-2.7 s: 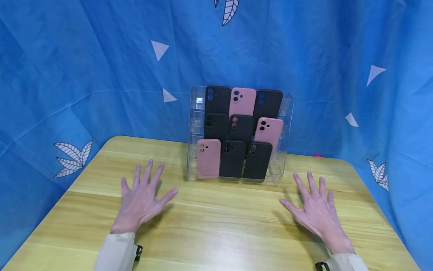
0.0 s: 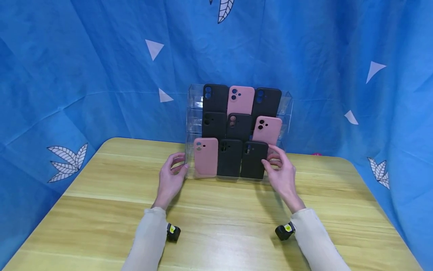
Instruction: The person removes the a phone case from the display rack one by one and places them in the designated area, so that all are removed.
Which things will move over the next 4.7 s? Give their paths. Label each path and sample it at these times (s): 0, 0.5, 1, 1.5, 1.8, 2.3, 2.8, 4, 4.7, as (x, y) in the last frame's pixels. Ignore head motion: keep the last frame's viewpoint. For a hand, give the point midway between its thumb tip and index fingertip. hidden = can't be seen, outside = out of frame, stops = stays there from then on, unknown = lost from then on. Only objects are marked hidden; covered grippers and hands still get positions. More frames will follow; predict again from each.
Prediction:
black phone case: (254, 160) (257, 158) (259, 152) (258, 155) (258, 162) (251, 176) (243, 186) (225, 203) (214, 203)
right hand: (266, 153) (269, 150) (273, 144) (272, 147) (272, 152) (264, 163) (255, 172) (233, 188) (223, 189)

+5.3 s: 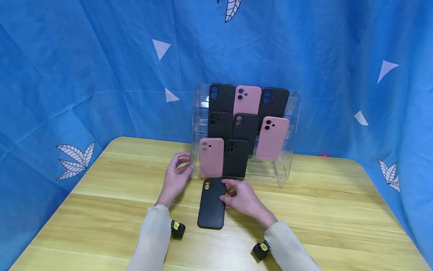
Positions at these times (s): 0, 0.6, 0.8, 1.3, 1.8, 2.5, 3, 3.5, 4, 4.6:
right hand: (222, 189) (224, 187) (227, 182) (238, 168) (248, 158) (246, 157) (246, 158) (245, 158) (248, 156) (252, 152)

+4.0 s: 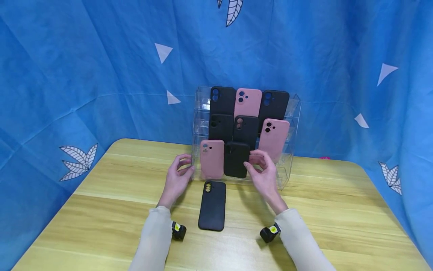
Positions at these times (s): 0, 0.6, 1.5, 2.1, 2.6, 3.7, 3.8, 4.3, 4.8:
black phone case: (237, 160) (242, 157) (242, 175) (242, 193) (242, 201) (238, 207) stops
right hand: (248, 157) (252, 153) (253, 169) (251, 183) (250, 191) (246, 197) (246, 197) (247, 198) (247, 191)

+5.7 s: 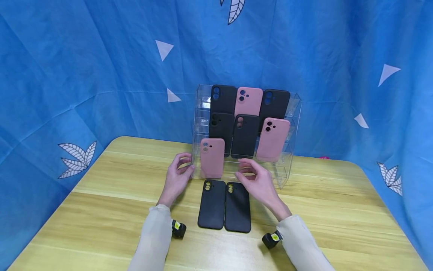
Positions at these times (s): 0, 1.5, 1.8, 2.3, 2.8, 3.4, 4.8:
pink phone case: (212, 158) (212, 158) (212, 158) (215, 158) (222, 155) (232, 155) (255, 178)
right hand: (238, 167) (223, 159) (223, 159) (226, 157) (233, 155) (243, 156) (266, 173)

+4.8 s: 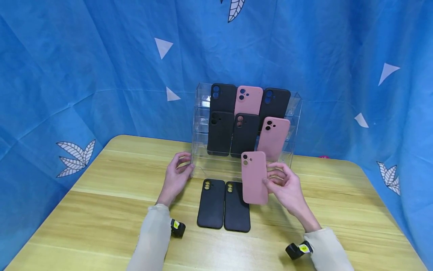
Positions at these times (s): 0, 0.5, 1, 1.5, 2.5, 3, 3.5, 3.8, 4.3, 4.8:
pink phone case: (254, 178) (262, 187) (266, 196) (266, 205) (262, 209) stops
right hand: (266, 173) (272, 181) (275, 189) (274, 197) (270, 200) (282, 182) (290, 157) (290, 149) (286, 138) (284, 132)

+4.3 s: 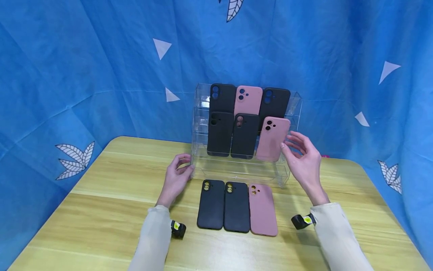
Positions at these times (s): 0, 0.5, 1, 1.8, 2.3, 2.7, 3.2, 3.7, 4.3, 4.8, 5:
pink phone case: (273, 139) (273, 139) (270, 139) (269, 136) (272, 135) (277, 142) (285, 157) (289, 177) (295, 197) (295, 209) (294, 211)
right hand: (286, 138) (284, 132) (283, 130) (282, 129) (285, 129) (288, 136) (297, 147) (300, 162) (302, 179) (301, 189) (299, 192)

